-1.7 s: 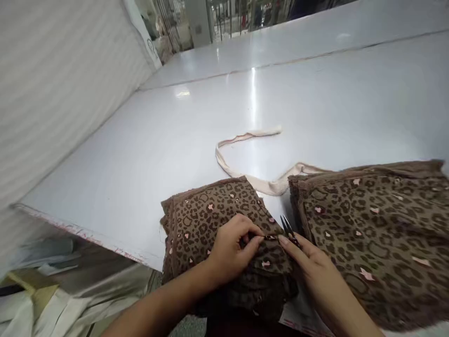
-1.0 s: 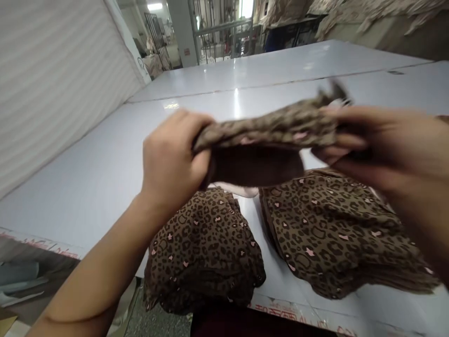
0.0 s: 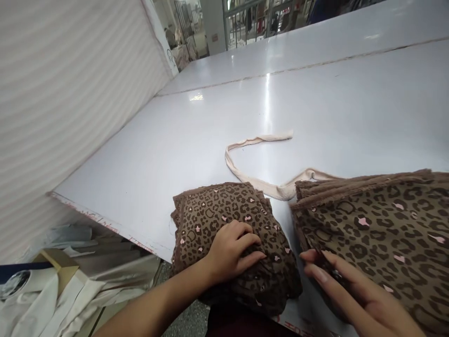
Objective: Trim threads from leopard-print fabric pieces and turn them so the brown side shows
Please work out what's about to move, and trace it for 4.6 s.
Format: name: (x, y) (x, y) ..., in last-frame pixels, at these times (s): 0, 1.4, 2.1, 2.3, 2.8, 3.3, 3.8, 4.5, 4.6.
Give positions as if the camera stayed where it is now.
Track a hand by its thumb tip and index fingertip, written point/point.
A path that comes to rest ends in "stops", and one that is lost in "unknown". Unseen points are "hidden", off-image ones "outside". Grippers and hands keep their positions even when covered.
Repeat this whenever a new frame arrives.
black thread snips: (327, 264) (273, 240) (272, 236) (271, 236) (272, 239) stops
leopard-print fabric piece: (230, 227) (229, 220) stops
left hand: (267, 253)/(262, 243) (260, 231)/(265, 233) (262, 225)/(265, 225) (258, 226)/(263, 227) (258, 228)/(262, 230) (258, 228)/(263, 230) (260, 231)/(264, 233) stops
right hand: (313, 270)/(304, 254) (272, 248)/(281, 279) (272, 239)/(271, 258) (269, 237)/(268, 257) (272, 237)/(268, 257) (273, 241)/(270, 257) (267, 243)/(269, 251) (270, 238)/(269, 258) (270, 238)/(270, 260)

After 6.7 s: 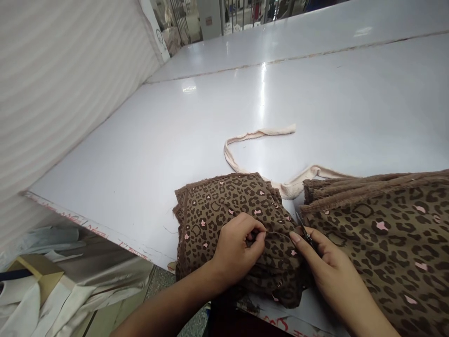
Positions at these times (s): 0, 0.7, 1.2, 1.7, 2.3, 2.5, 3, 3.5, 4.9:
black thread snips: (306, 234) hidden outside outside outside hidden hidden hidden hidden
leopard-print fabric piece: (235, 227) (421, 103) outside (402, 257) outside outside (417, 246) stops
leopard-print fabric piece: hidden (240, 223) (240, 223) (240, 223) (240, 223) (240, 223) (240, 223) (240, 223) (239, 236)
left hand: (262, 235)/(267, 238) (282, 149)/(315, 103) outside (304, 267)/(302, 239) outside/(392, 183) outside/(399, 170) (406, 251)/(402, 225) (260, 240)/(252, 232) (280, 263)/(276, 262)

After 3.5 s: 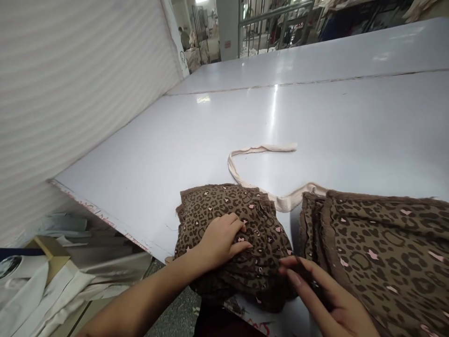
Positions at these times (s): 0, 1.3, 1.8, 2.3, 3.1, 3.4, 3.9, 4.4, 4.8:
black thread snips: hidden hidden hidden (279, 288) (289, 276) (288, 274) stops
left hand: (251, 243)/(245, 236) (266, 264)/(263, 264) (267, 271)/(269, 267) (264, 267)/(265, 270) (272, 263)/(276, 268) (274, 263)/(278, 261) (275, 258)/(279, 260) (276, 263)/(278, 267) (276, 261)/(281, 262)

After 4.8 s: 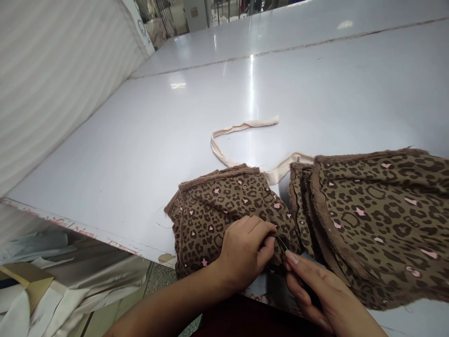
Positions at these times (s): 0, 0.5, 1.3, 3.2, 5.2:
black thread snips: (283, 247) (283, 248) (304, 255) (299, 230) (281, 245)
leopard-print fabric piece: (228, 214) (228, 214) (229, 214) (368, 221) (368, 221)
left hand: (271, 237)/(276, 237) (271, 238)/(272, 243) (270, 236)/(275, 240) (234, 232)/(232, 214) (266, 232)/(271, 232)
right hand: (283, 249)/(293, 283) (282, 250)/(295, 288) (303, 254)/(300, 270) (269, 227)/(270, 215) (284, 251)/(276, 264)

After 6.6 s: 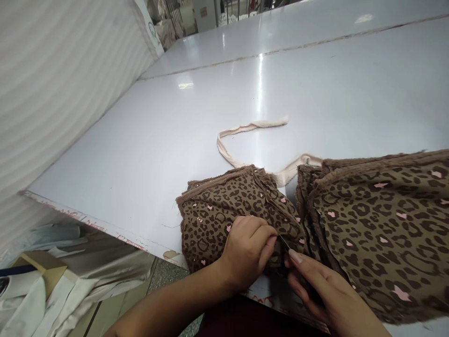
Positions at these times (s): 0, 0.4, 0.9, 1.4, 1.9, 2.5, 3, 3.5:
black thread snips: (286, 245) (283, 247) (334, 252) (312, 227) (316, 226) (287, 250) (283, 249) (282, 248)
left hand: (275, 236)/(278, 237) (274, 237)/(278, 236) (270, 235)/(274, 236) (261, 234)/(265, 237) (260, 245)/(261, 237) (268, 238)/(267, 240) (268, 239)/(269, 242) (269, 241)/(269, 245)
right hand: (290, 254)/(284, 267) (283, 250)/(295, 280) (306, 247)/(310, 248) (300, 226)/(296, 223) (301, 228)/(298, 228) (291, 257)/(288, 262) (284, 254)/(297, 293) (283, 253)/(296, 291)

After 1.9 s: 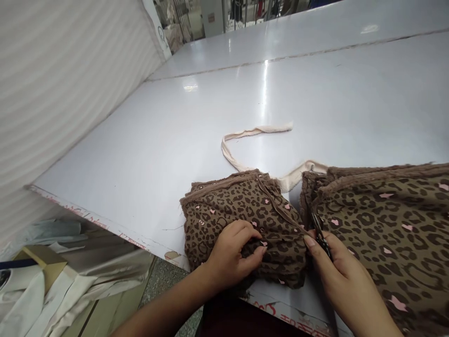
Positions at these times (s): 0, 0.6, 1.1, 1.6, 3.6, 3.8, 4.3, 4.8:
black thread snips: (319, 234) (289, 256) (285, 255) (285, 255) hidden hidden (430, 230) (304, 258)
leopard-print fabric piece: (240, 220) (239, 221) (240, 221) (240, 221) outside outside (393, 239) (393, 239)
leopard-print fabric piece: hidden hidden hidden hidden (254, 226) (254, 226) (254, 226) (234, 237)
left hand: (263, 250)/(264, 242) (271, 243)/(270, 245) (271, 245)/(272, 248) (272, 247)/(272, 251) unknown
right hand: (304, 235)/(301, 235) (294, 264)/(290, 269) (287, 260)/(299, 300) (286, 259)/(298, 298) unknown

